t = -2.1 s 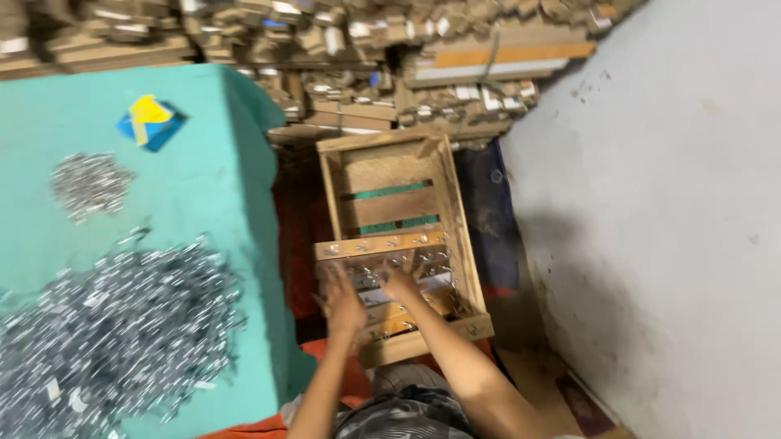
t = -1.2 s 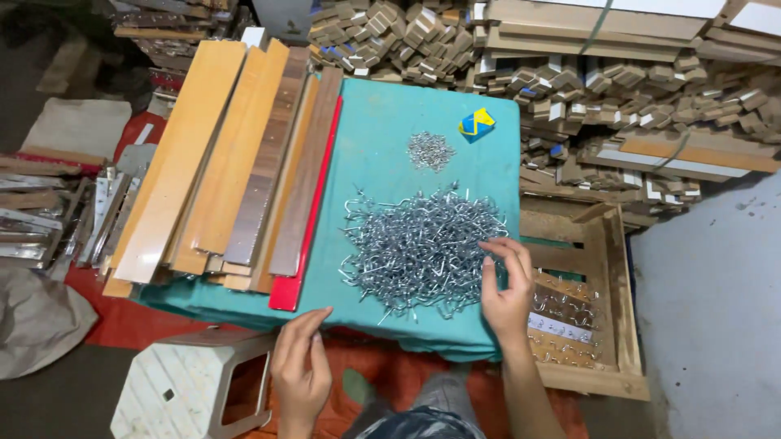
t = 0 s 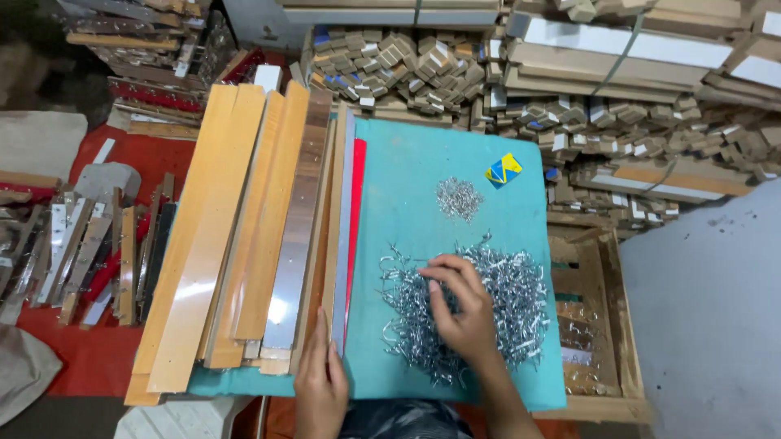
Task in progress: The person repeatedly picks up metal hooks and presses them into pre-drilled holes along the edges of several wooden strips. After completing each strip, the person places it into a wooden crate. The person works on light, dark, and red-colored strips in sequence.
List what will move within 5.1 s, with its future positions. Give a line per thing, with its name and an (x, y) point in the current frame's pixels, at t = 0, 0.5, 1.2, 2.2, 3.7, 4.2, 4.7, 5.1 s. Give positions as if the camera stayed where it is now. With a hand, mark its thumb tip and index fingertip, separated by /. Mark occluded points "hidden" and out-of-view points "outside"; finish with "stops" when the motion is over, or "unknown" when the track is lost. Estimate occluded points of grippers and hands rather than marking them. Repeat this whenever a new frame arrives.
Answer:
dark brown laminated wooden strip: (340, 229) (368, 242) (442, 165) (426, 233) (369, 253) (386, 255) (387, 250) (387, 246)
left hand: (335, 347)/(320, 312) (344, 363)/(333, 326) (377, 300)/(359, 254) (303, 291)/(291, 245) (377, 268)/(381, 242) (389, 271)/(397, 242) (390, 267)/(398, 241) (397, 265)/(400, 241)
right hand: (432, 284)/(420, 270) (353, 257)/(375, 227) (403, 233)/(452, 178) (551, 193)/(549, 173) (438, 233)/(438, 227) (460, 185)/(455, 176) (454, 183)/(450, 182) (456, 176)/(453, 176)

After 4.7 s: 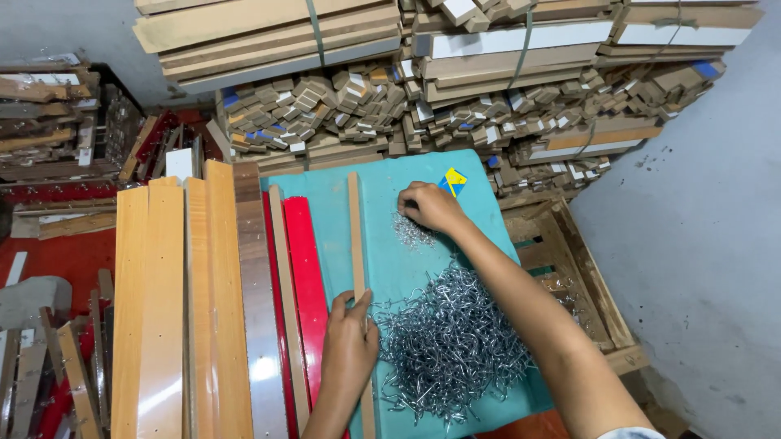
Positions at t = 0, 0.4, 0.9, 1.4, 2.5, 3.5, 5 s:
small metal screw eye: hidden (404, 214) (380, 203) (358, 199) (364, 206) stops
left hand: (367, 322)/(367, 291) (374, 319)/(370, 292) (381, 345)/(350, 307) (369, 344)/(352, 312) (376, 340)/(361, 311) stops
right hand: (406, 211)/(402, 211) (405, 206)/(403, 207) (378, 201)/(378, 201) (361, 199)/(357, 201) (369, 208)/(368, 214) (382, 209)/(374, 211) (365, 210)/(375, 226)

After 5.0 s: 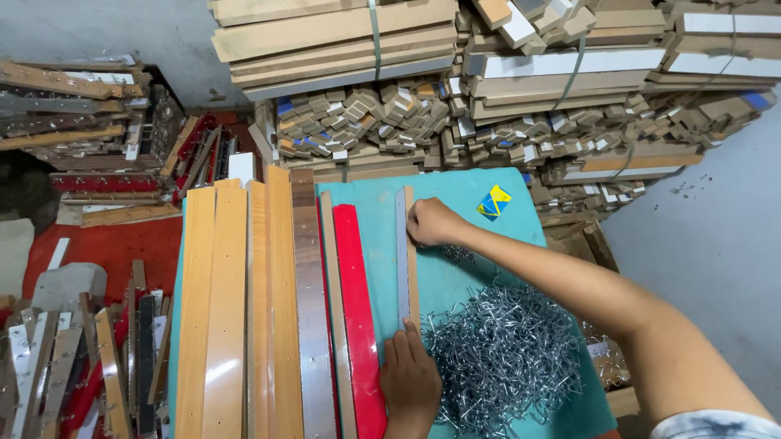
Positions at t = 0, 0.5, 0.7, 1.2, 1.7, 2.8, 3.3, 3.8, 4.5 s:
right hand: (412, 221)/(422, 238) (428, 219)/(421, 220) (424, 221)/(422, 225) (403, 220)/(416, 240) (406, 222)/(414, 233) (410, 220)/(417, 238) (409, 221)/(426, 230) (425, 218)/(419, 219) (419, 224)/(415, 224)

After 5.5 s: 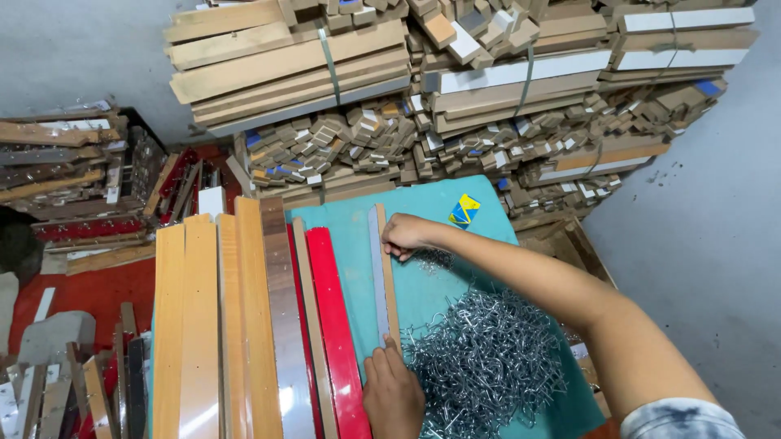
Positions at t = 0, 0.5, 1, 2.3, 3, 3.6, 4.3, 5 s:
dark brown laminated wooden strip: (387, 324) (387, 325) (386, 326) (385, 329) (374, 286) (372, 271) stops
left hand: (397, 368)/(385, 338) (404, 371)/(386, 339) (400, 373)/(382, 339) (398, 370)/(382, 340) (399, 382)/(374, 358) (392, 361)/(369, 341) (390, 391)/(366, 362) (395, 386)/(371, 361)
right hand: (381, 238)/(387, 252) (388, 242)/(390, 241) (378, 247)/(389, 241) (382, 244)/(393, 243) (357, 203)/(368, 216) (446, 275)/(440, 274) (430, 267)/(427, 261) (443, 261)/(437, 265)

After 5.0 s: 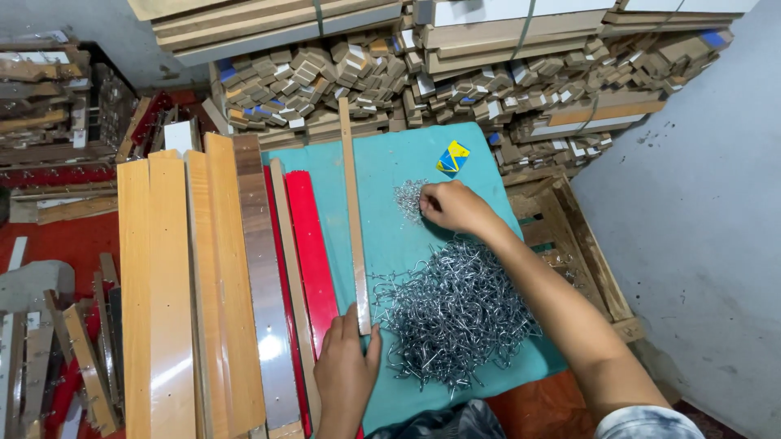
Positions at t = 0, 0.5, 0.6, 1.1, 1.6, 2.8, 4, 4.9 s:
small metal screw eye: hidden hidden hidden (363, 274) (368, 278) (371, 290) (373, 287) (371, 281)
right hand: (430, 208)/(424, 212) (407, 234)/(404, 224) (403, 232)/(406, 228) (367, 276)/(362, 271) (368, 278)/(367, 276) (373, 302)/(378, 288) (374, 303)/(389, 296) (371, 283)/(387, 299)

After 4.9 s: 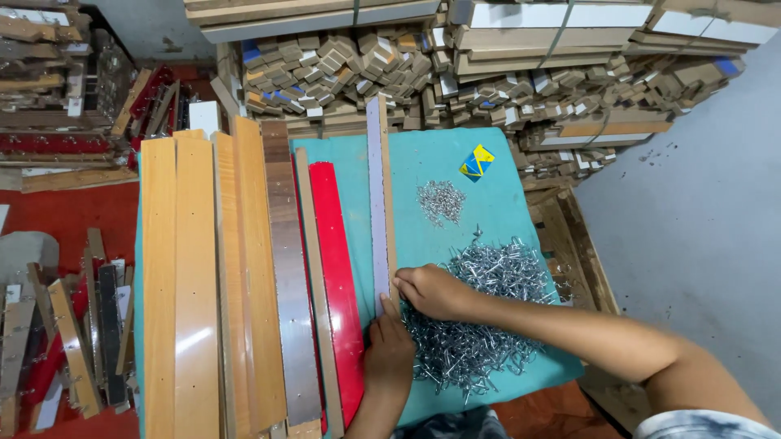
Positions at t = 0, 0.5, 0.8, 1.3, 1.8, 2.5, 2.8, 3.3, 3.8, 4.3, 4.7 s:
right hand: (394, 281)/(410, 298) (404, 276)/(403, 278) (397, 286)/(409, 296) (398, 299)/(407, 287) (400, 281)/(403, 294) (410, 281)/(405, 281) (393, 282)/(404, 303) (396, 281)/(395, 281) (400, 295)/(399, 276) (384, 279)/(397, 294) (392, 276)/(391, 276)

